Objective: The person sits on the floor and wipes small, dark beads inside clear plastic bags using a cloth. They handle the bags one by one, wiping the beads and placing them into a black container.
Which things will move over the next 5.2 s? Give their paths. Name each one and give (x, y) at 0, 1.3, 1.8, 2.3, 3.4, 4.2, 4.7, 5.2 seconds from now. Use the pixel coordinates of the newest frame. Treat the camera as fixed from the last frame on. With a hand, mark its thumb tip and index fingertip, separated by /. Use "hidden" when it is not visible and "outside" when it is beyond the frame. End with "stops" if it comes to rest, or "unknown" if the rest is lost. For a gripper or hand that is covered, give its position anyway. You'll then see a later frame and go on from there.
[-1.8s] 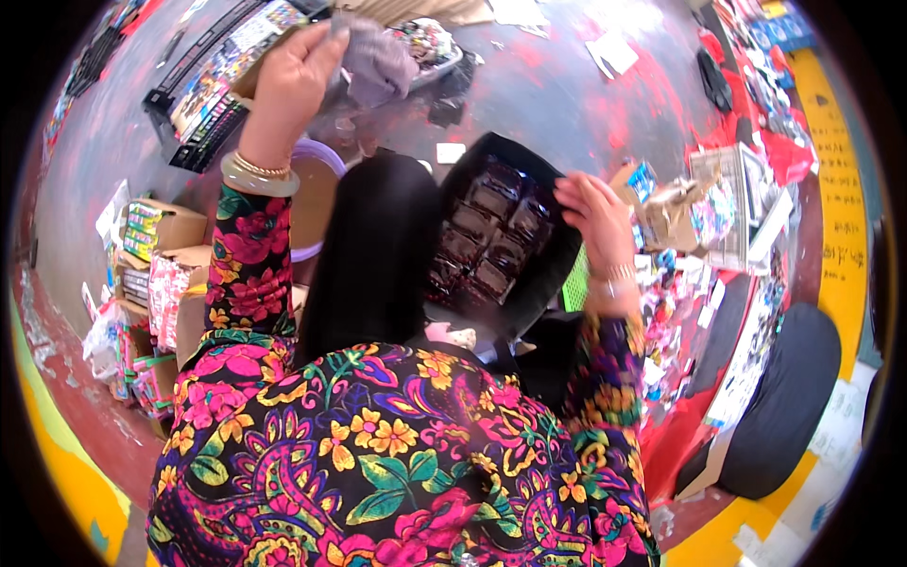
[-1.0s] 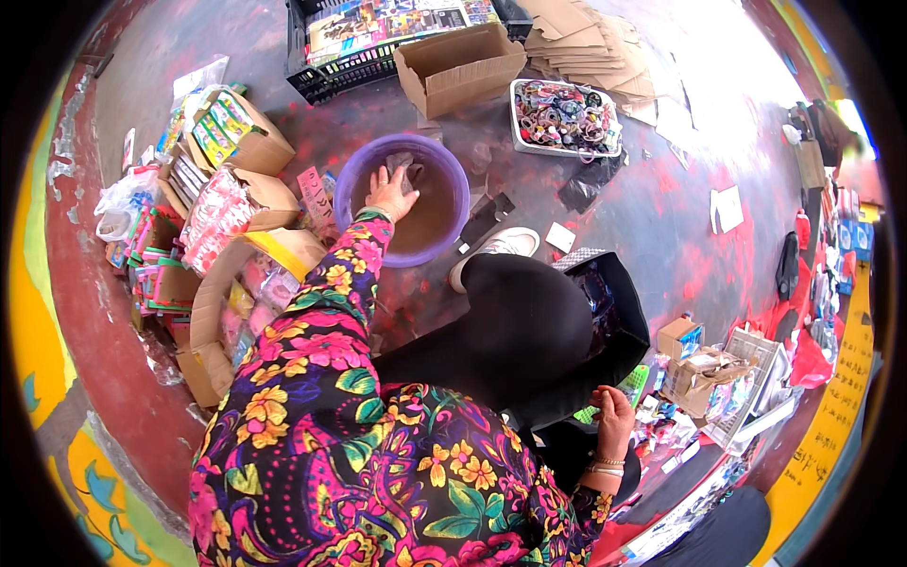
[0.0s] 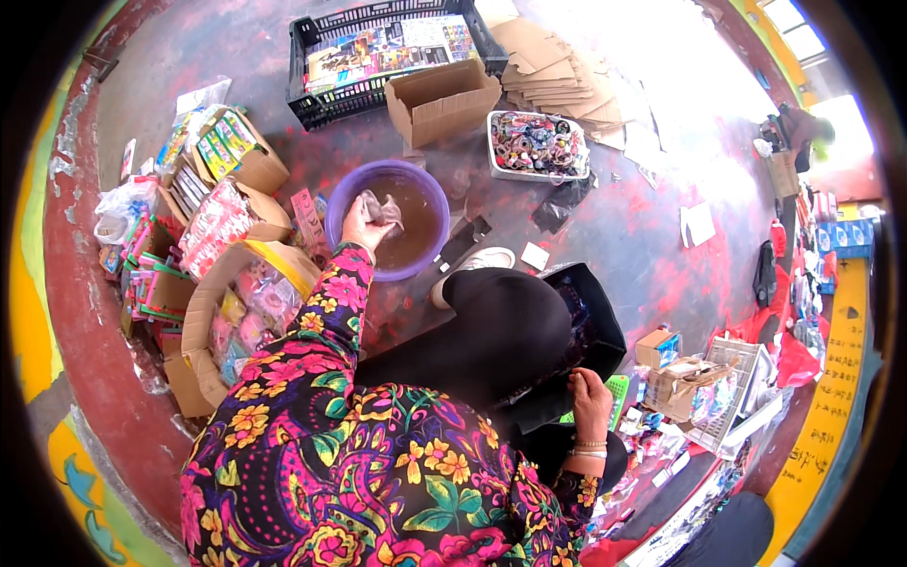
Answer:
lilac cloth: (383, 213) (380, 214) (386, 210) (382, 202) (386, 201) (400, 196) (384, 193) (385, 193)
left hand: (360, 196)/(370, 194) (381, 199)/(377, 194) (388, 190)/(384, 193) (382, 182)/(380, 196) (382, 171)/(379, 193) (392, 179)/(395, 180) (385, 179)/(384, 171) (369, 157)/(379, 181)

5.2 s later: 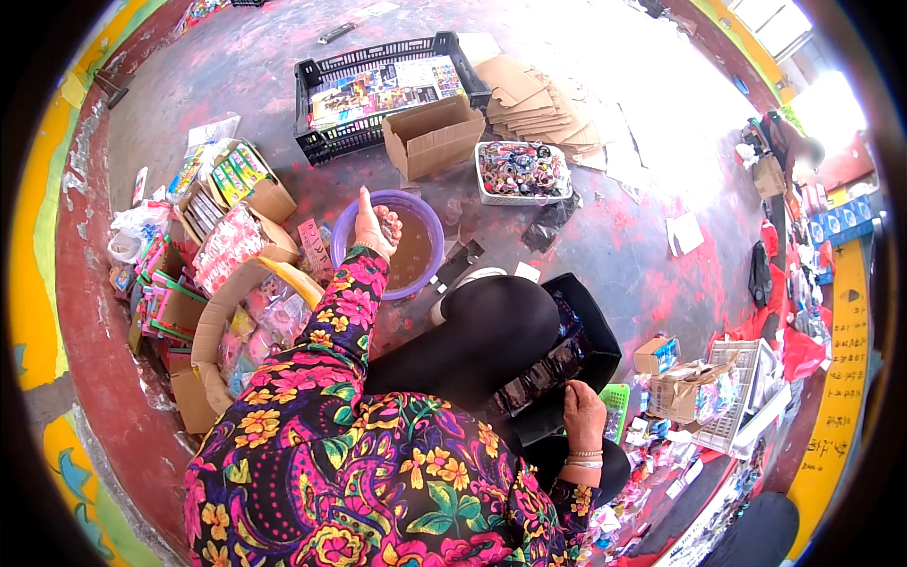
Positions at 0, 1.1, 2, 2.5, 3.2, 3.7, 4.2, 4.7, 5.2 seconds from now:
lilac cloth: (387, 223) (398, 224) (388, 208) (385, 215) (377, 200) (382, 194) (511, 213) (634, 401) (638, 368)
left hand: (372, 189)/(381, 211) (398, 205)/(399, 205) (378, 176)/(383, 197) (382, 184)/(373, 201) (377, 171)/(369, 183) (375, 161)/(373, 177) (509, 196)/(528, 192) (606, 385)/(609, 372) (644, 311)/(639, 315)

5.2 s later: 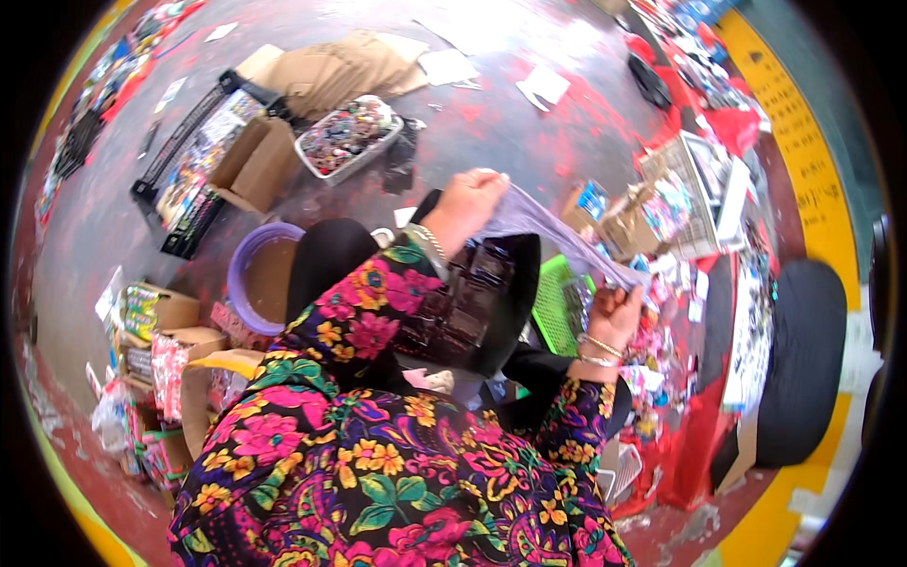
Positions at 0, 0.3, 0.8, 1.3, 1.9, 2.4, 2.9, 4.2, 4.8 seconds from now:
lilac cloth: (550, 235) (512, 234) (530, 253) (538, 274) (613, 301) (605, 293) (643, 360) (573, 334) (570, 346)
left hand: (508, 181)/(509, 188) (527, 190)/(525, 193) (525, 231)/(536, 215) (528, 175)/(552, 184) (570, 266)/(576, 258) (546, 206)/(548, 199) (540, 242)/(537, 246) (526, 277)/(520, 278) (533, 276)/(527, 274)
right hand: (640, 285)/(626, 288) (559, 279)/(545, 284) (539, 270)/(537, 265) (576, 273)/(559, 270) (646, 304)/(625, 265) (579, 268)/(589, 270) (641, 337)/(645, 339) (587, 338)/(579, 322) (593, 353)/(586, 339)

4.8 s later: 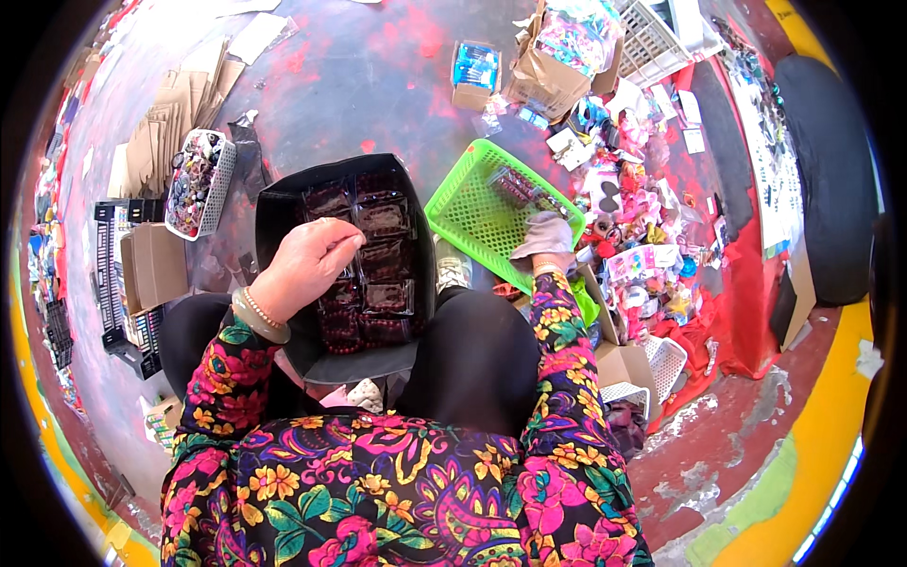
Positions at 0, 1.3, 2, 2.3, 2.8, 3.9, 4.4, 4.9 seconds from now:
lilac cloth: (544, 237) (380, 130) (287, 210) (343, 168) (338, 163) (427, 116) (396, 133) (357, 170)
stack of bagged bead bracelets: (540, 210) (196, 231) (206, 275) (161, 280) (184, 263) (190, 302) (189, 293) (207, 255)
bagged dark bead bracelet: hidden hidden hidden hidden hidden (195, 263) (186, 258) (153, 289)
left hand: (354, 241)/(354, 239) (220, 199)/(242, 156) (225, 183)/(279, 148) (250, 229)/(280, 151) (266, 217)/(254, 160) (220, 233)/(245, 200) (255, 226)/(272, 195) (228, 215)/(250, 176)
right hand: (574, 236)/(561, 221) (372, 74)/(351, 78) (233, 180)/(242, 145) (284, 157)/(302, 145) (314, 95)/(284, 117) (371, 72)/(392, 89) (342, 113)/(344, 115) (305, 129)/(287, 134)

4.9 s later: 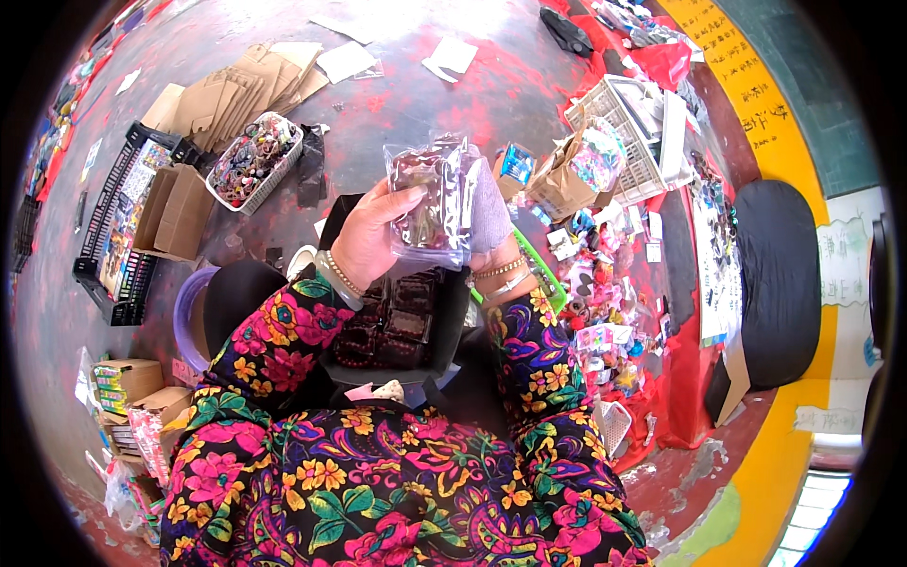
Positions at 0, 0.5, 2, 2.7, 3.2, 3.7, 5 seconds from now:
lilac cloth: (488, 207) (501, 197) (401, 305) (387, 281) (501, 207) (488, 211) (465, 238)
stack of bagged bead bracelets: (425, 203) (423, 204) (336, 153) (323, 148) (424, 196) (441, 218) (439, 219)
bagged dark bead bracelet: (453, 191) (449, 202) (378, 275) (393, 293) stops
left hand: (411, 188)/(430, 170) (401, 185)/(430, 175) (302, 133)/(330, 117) (294, 130)/(321, 119) (413, 170)/(423, 171) (453, 202)/(458, 193) (442, 228)/(439, 200)
right hand: (462, 161)/(441, 156) (478, 171)/(477, 171) (400, 270)/(394, 278) (383, 250)/(389, 275) (452, 179)/(458, 154) (498, 175)/(485, 170) (485, 160)/(486, 168)

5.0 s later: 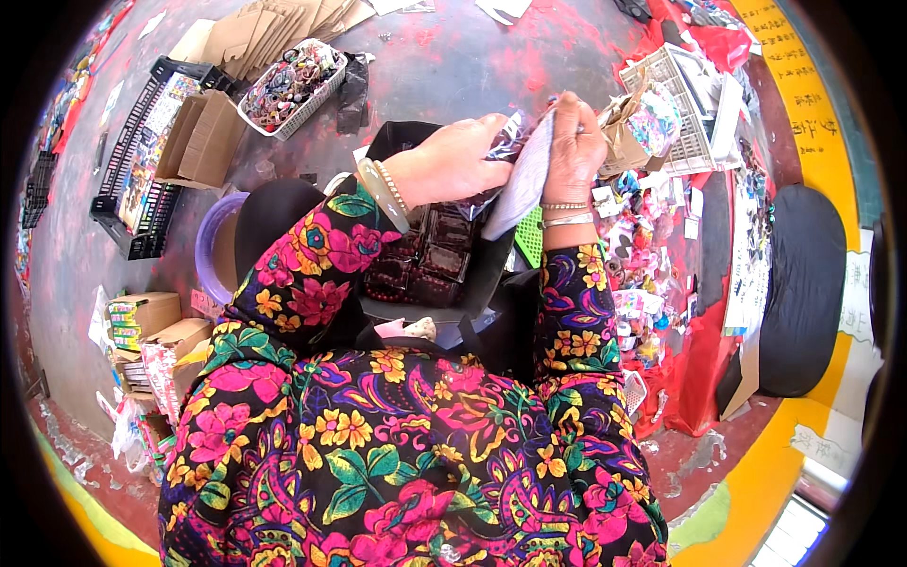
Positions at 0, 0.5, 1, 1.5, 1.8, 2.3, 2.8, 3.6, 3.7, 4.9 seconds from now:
lilac cloth: (523, 177) (528, 130) (516, 123) (518, 127) (581, 124) (563, 122) (544, 202) (443, 254) (443, 253) (565, 105)
stack of bagged bead bracelets: (499, 153) (479, 135) (479, 124) (466, 115) (458, 111) (483, 133) (456, 112) (379, 73) (381, 73) (459, 122)
bagged dark bead bracelet: (527, 128) (521, 87) (501, 104) (495, 93) (495, 90) (529, 117) (508, 116) (450, 238) (450, 238) (436, 233)
left hand: (503, 163)/(500, 134) (493, 133)/(484, 112) (479, 78)/(501, 93) (459, 79)/(471, 79) (467, 86)/(466, 75) (493, 108)/(495, 87) (469, 108)/(473, 80) (353, 16)/(385, 16) (358, 18)/(390, 19) (460, 93)/(474, 89)
right hand: (555, 98)/(553, 108) (546, 112)/(552, 97) (530, 132)/(519, 94) (535, 136)/(522, 93) (630, 123)/(619, 85) (564, 119)/(565, 91) (542, 138)/(535, 123) (436, 221)/(438, 223) (435, 222)/(437, 225) (592, 86)/(578, 61)

